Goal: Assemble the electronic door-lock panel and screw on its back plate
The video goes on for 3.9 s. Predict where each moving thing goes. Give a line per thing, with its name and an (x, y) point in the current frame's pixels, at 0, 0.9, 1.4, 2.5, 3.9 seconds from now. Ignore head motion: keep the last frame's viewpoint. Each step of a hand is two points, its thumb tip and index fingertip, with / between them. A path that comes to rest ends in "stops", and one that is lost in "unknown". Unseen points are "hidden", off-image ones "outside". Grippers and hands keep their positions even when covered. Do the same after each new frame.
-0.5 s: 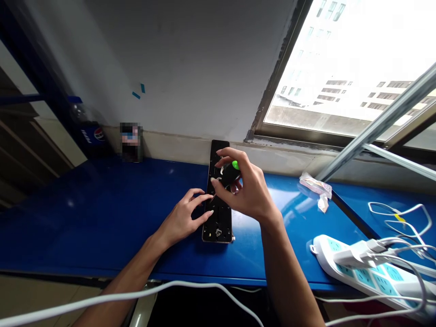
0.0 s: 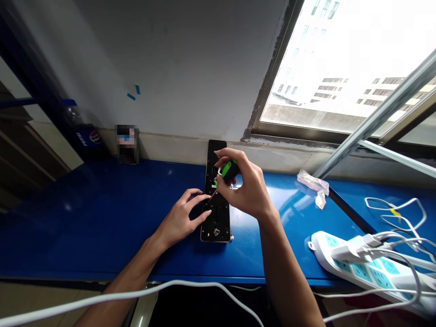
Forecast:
green and black screwdriver: (225, 176) (287, 181) (293, 184) (261, 183) (248, 207)
left hand: (209, 210)/(210, 198) (246, 204)/(246, 206) (249, 210)/(249, 212) (218, 208)/(230, 208) (226, 243)/(233, 230)
right hand: (221, 177)/(217, 155) (280, 177)/(274, 158) (288, 180)/(281, 163) (250, 183)/(259, 162) (234, 212)/(235, 194)

